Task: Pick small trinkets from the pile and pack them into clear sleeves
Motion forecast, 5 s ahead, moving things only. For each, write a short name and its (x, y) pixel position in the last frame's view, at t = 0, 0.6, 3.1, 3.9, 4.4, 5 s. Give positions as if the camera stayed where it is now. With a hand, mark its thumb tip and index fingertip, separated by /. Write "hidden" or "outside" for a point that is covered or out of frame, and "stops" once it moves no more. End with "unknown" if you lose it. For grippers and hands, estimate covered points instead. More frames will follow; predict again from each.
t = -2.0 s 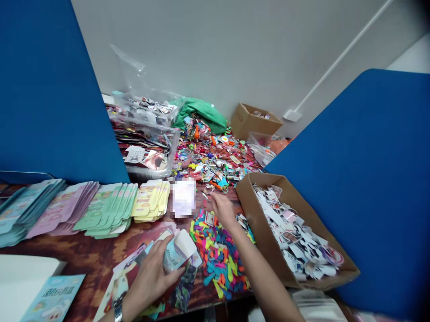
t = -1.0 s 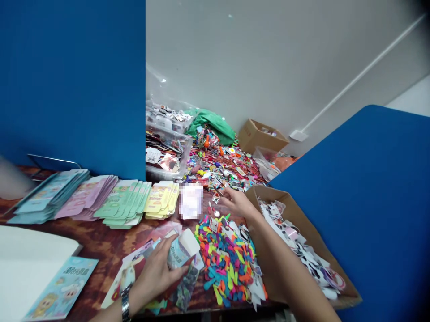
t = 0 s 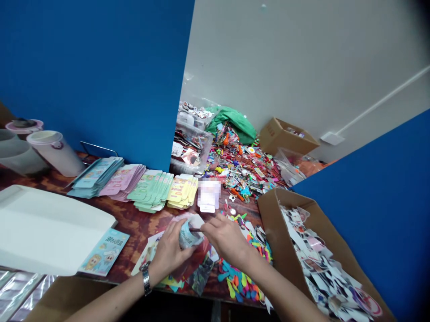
light blue cartoon packaging box: (190, 233) (190, 237) (108, 256) stops
light blue cartoon packaging box: hidden hidden (90, 158) (163, 220) (163, 232) (158, 232)
left hand: (193, 242)/(189, 219) (192, 245)/(193, 224) (89, 171)/(89, 163) (166, 229)/(161, 208) (173, 241)/(169, 206) (140, 201)/(163, 204)
right hand: (205, 230)/(202, 232) (203, 231)/(196, 220) unknown

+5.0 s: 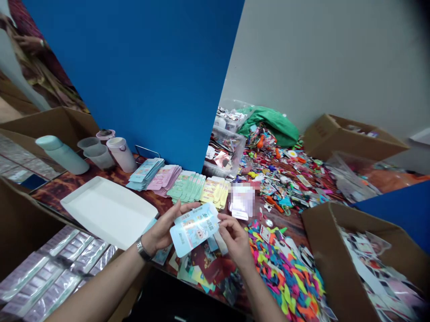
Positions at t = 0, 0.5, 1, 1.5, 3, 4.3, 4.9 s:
light blue cartoon packaging box: (195, 229) (200, 208) (212, 217) (212, 225) (201, 227) (214, 239) (219, 239)
left hand: (181, 198)/(200, 204) (212, 213)/(189, 191) (212, 228)/(207, 202) (213, 235)/(209, 204) (212, 243)/(204, 212) (215, 248)/(213, 224) (218, 249)/(217, 225)
right hand: (221, 226)/(220, 227) (209, 228)/(206, 229) (217, 228)/(211, 215) (218, 221)/(213, 216) (226, 248)/(231, 236) (272, 222)/(270, 220) (269, 208)/(268, 203)

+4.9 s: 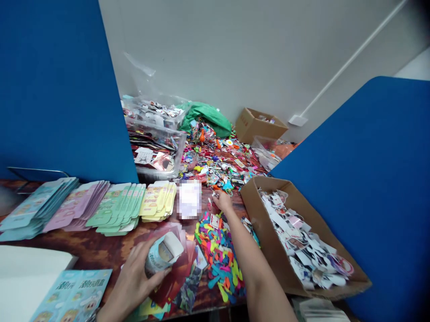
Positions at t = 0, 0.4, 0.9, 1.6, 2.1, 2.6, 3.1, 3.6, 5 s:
light blue cartoon packaging box: (163, 253) (165, 252) (166, 247) (167, 244) (167, 247) (167, 249) (169, 251) (169, 250) (182, 249)
small white and red trinket packet: (214, 220) (214, 220) (214, 220) (216, 220) (218, 219) (225, 218) (212, 236) (212, 236) hidden
left hand: (164, 265)/(159, 238) (164, 265)/(160, 237) (169, 259)/(163, 233) (170, 254)/(162, 231) (171, 257)/(163, 232) (172, 260)/(164, 235) (174, 262)/(165, 237) (174, 262)/(165, 236) (184, 260)/(179, 231)
right hand: (215, 197)/(214, 192) (214, 202)/(214, 193) (213, 200)/(213, 198) (211, 218)/(211, 212) (220, 213)/(220, 214) (227, 219)/(226, 224) (226, 211)/(230, 212) (234, 217)/(234, 220) (197, 251)/(190, 245)

